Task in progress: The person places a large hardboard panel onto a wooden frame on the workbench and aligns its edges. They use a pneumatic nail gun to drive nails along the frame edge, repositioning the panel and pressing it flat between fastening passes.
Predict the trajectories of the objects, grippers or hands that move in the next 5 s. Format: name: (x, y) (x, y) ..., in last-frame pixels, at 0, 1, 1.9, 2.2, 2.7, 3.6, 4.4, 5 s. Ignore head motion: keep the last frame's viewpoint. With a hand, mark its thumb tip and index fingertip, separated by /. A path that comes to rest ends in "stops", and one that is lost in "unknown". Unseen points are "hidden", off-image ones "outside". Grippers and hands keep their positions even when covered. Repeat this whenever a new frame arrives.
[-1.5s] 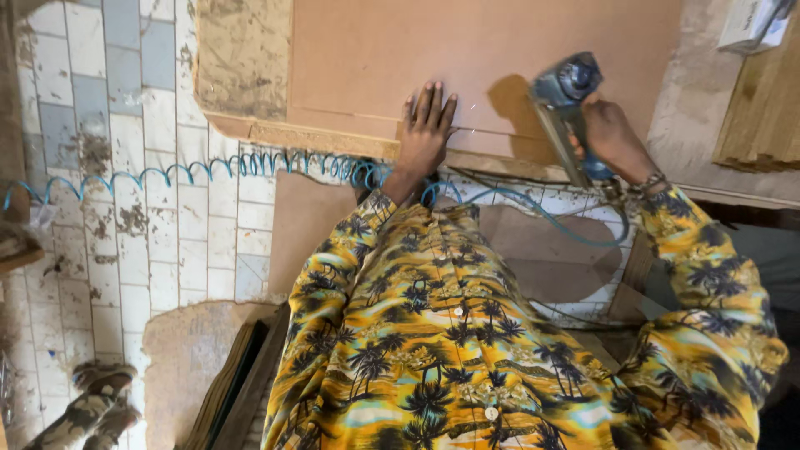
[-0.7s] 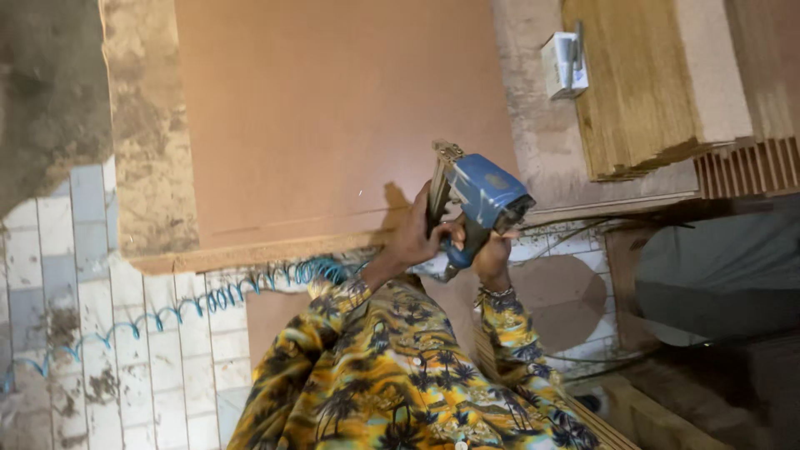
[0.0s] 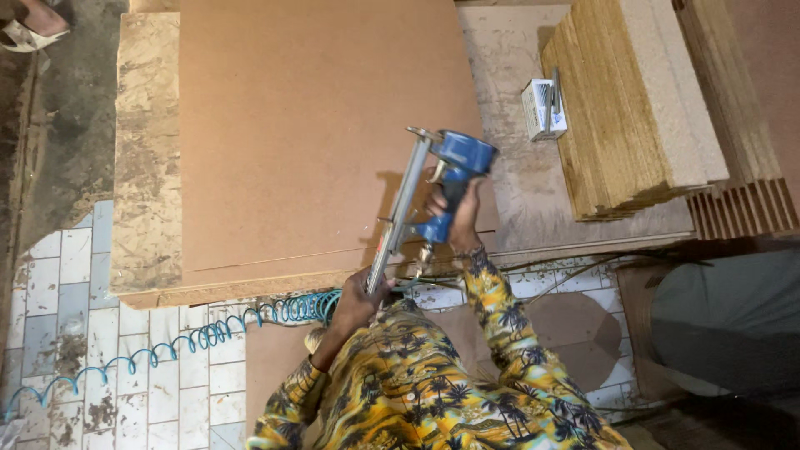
blue pneumatic nail gun: (438, 190) (398, 193) (377, 199) (386, 189) (388, 192) (392, 180) (437, 221) (427, 242)
left hand: (393, 282)/(384, 281) (371, 278)/(367, 256) (370, 258)/(359, 244) (375, 253)/(357, 236) (405, 206)/(387, 144) (439, 144)/(442, 134) (459, 204)/(459, 191) (368, 252)/(336, 217)
right hand: (479, 173)/(434, 179) (458, 168)/(442, 173) (435, 148)/(411, 148) (453, 101)/(429, 93) (445, 112)/(412, 125) (412, 178)/(404, 190) (461, 209)/(448, 197) (457, 223)/(451, 246)

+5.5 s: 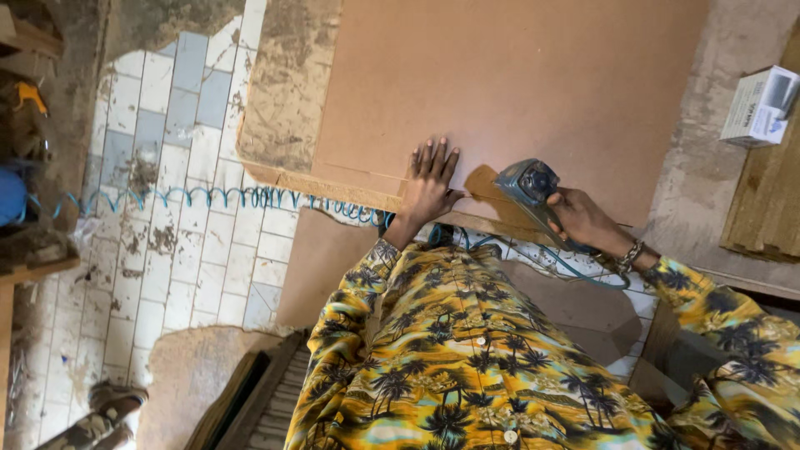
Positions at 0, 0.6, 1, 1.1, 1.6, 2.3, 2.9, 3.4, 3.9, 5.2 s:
blue pneumatic nail gun: (535, 198) (708, 185) (728, 204) stops
large brown hardboard panel: (500, 87) (500, 87) (500, 87) (516, 105) (519, 112) (487, 85) (503, 62) (514, 55) (514, 37) (499, 102)
left hand: (467, 194)/(454, 147) (456, 187)/(446, 145) (422, 133)/(398, 103) (402, 106)/(353, 74) (363, 94)/(341, 103) (408, 259)/(413, 248) (343, 160)/(310, 119) (349, 172)/(315, 131) (352, 170)/(318, 137) (366, 191)/(334, 159)
right hand: (548, 192)/(550, 212) (669, 175)/(712, 176) (606, 216)/(604, 215) (556, 237)/(552, 236) (493, 218)/(482, 217) (568, 189)/(564, 179) (645, 111)/(665, 102) (639, 85)/(648, 82) (640, 81)/(659, 87) (651, 89)/(669, 77)

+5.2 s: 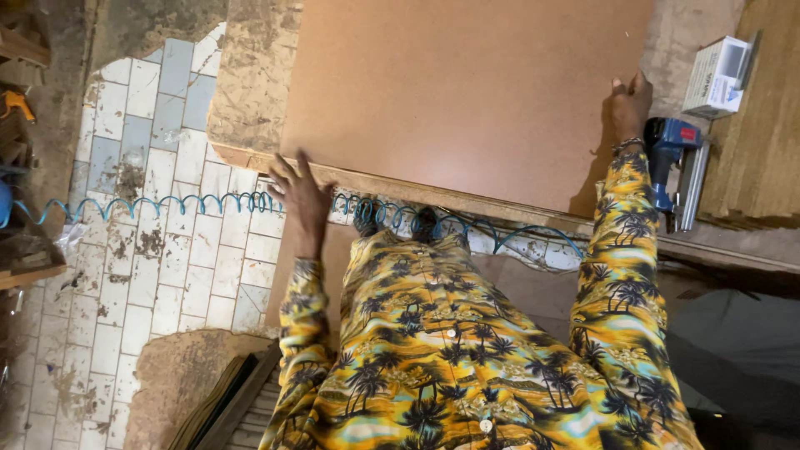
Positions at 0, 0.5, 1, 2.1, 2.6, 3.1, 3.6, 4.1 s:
large brown hardboard panel: (462, 81) (466, 49) (466, 49) (462, 108) (478, 99) (496, 88) (490, 94) (490, 106)
mitred particleboard strip: hidden outside hidden (476, 228) (511, 247) (483, 199) (464, 194) (458, 193)
left hand: (342, 179)/(309, 147) (436, 191)/(435, 159) (438, 186)/(440, 160) (453, 251)/(466, 212) (392, 185)/(415, 165) (409, 180)/(418, 162) (383, 168)/(398, 160) (375, 188)/(387, 154)
right hand: (612, 67)/(629, 55) outside unknown

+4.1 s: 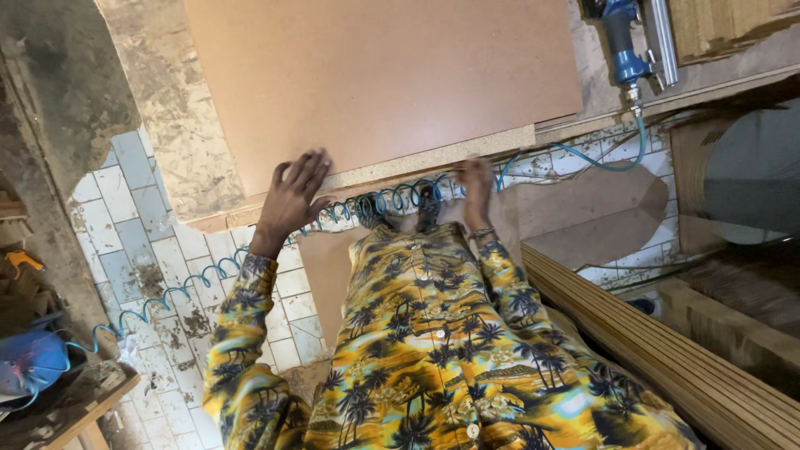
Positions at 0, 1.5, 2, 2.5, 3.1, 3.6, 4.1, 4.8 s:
blue pneumatic nail gun: (631, 31) (631, 31) (631, 31) (631, 31) (631, 31) (631, 31) (631, 31) (600, 26)
large brown hardboard panel: (388, 69) (391, 72) (390, 70) (393, 83) (382, 91) stops
left hand: (329, 196)/(323, 160) (304, 188)/(303, 161) (302, 185)/(304, 162) (299, 186)/(305, 162) (321, 187)/(315, 161) (409, 158)/(393, 131) (396, 163)/(390, 135) (389, 159)/(378, 137)
right hand: (471, 157)/(467, 159) (534, 129)/(540, 130) (535, 129)/(542, 129) (532, 128)/(542, 127) (546, 130)/(574, 106) (548, 117)/(568, 87) (538, 117)/(561, 93) (575, 29)/outside

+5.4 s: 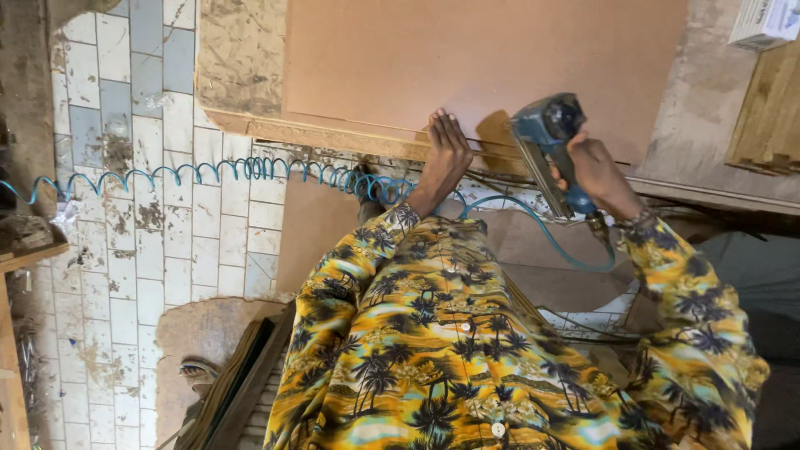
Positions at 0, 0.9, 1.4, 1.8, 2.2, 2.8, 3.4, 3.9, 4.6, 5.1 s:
blue pneumatic nail gun: (556, 148) (526, 137) (514, 133) (529, 134) (675, 105) (713, 106) stops
large brown hardboard panel: (481, 60) (481, 60) (481, 60) (481, 60) (481, 60) outside (507, 13) (480, 47) outside outside
left hand: (454, 142)/(449, 113) (458, 144)/(449, 109) (455, 135)/(437, 97) (451, 142)/(428, 94) (437, 141)/(421, 93) (425, 141)/(424, 111) (346, 154)/(362, 165) (524, 264)/(515, 300) (314, 79)/(268, 60) (326, 145)/(286, 108)
right hand: (575, 133)/(557, 163) (540, 127)/(532, 144) (527, 128)/(516, 148) (544, 128)/(544, 155) (668, 100)/(678, 107) (537, 153)/(508, 161) (530, 171)/(523, 141) (679, 125)/(653, 79) (714, 21)/(683, 9) (628, 0)/outside

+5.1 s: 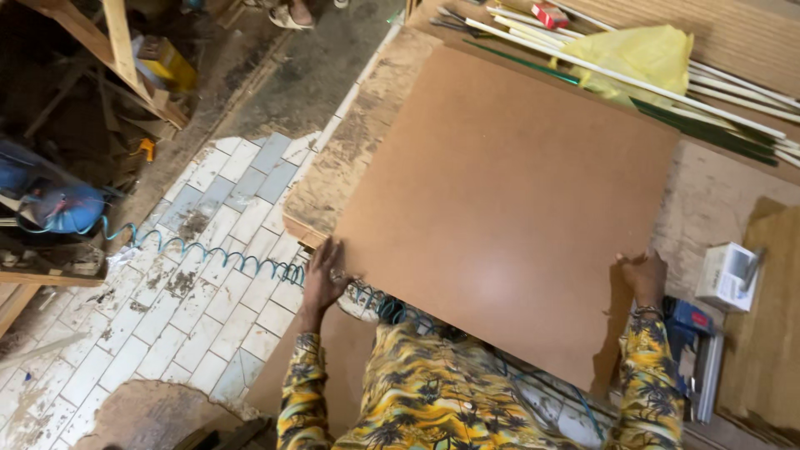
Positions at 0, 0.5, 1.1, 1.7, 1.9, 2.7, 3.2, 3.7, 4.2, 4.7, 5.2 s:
large brown hardboard panel: (506, 200) (515, 187) (511, 210) (510, 206) (516, 216) stops
left hand: (356, 277)/(338, 240) (372, 260)/(352, 229) (370, 260)/(351, 232) (366, 260)/(348, 235) (412, 271)/(404, 249) (538, 308)/(540, 301) (565, 343)/(570, 332) (567, 346)/(575, 342) (541, 336)/(545, 332) (463, 329)/(455, 335) (503, 343)/(500, 342)
right hand: (620, 249)/(645, 248) (626, 225)/(640, 228) (634, 225)/(646, 239) (629, 241)/(653, 238) (578, 281)/(568, 237) (597, 336)/(557, 275) (634, 384)/(610, 311) (621, 388)/(612, 319) (605, 387)/(591, 313) outside outside

